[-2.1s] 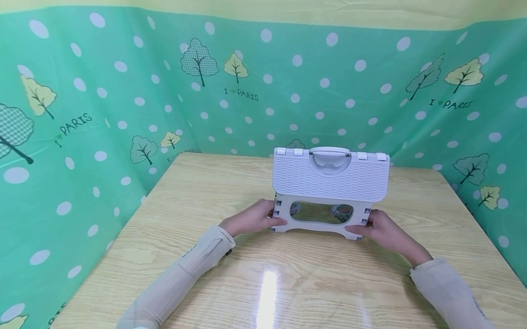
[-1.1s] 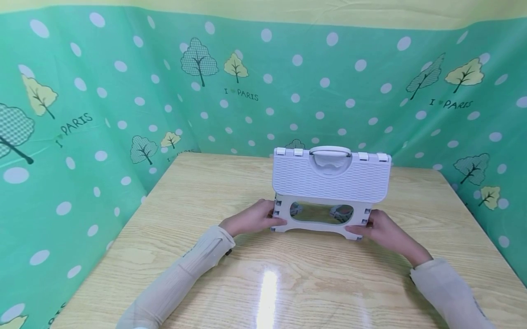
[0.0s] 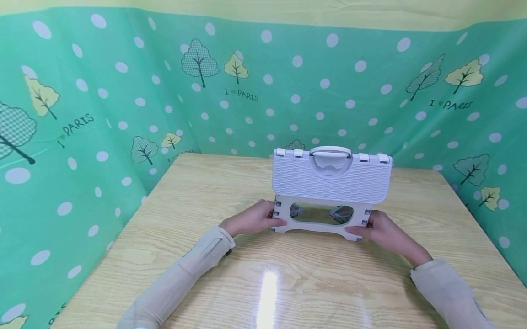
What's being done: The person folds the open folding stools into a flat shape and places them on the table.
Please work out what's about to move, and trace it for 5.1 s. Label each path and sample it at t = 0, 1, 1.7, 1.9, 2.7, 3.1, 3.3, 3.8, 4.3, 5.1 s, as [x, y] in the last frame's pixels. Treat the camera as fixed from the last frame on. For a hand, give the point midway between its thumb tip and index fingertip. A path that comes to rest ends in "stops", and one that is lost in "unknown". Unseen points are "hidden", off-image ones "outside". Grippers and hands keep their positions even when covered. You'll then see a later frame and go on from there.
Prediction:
left hand: [286, 220] [287, 219] [286, 221] [286, 221] [286, 220] [286, 221] [286, 220] [286, 221] [286, 221] [282, 208]
right hand: [346, 225] [346, 226] [347, 227] [346, 227] [345, 223] [345, 224] [345, 224] [345, 225] [345, 224] [354, 217]

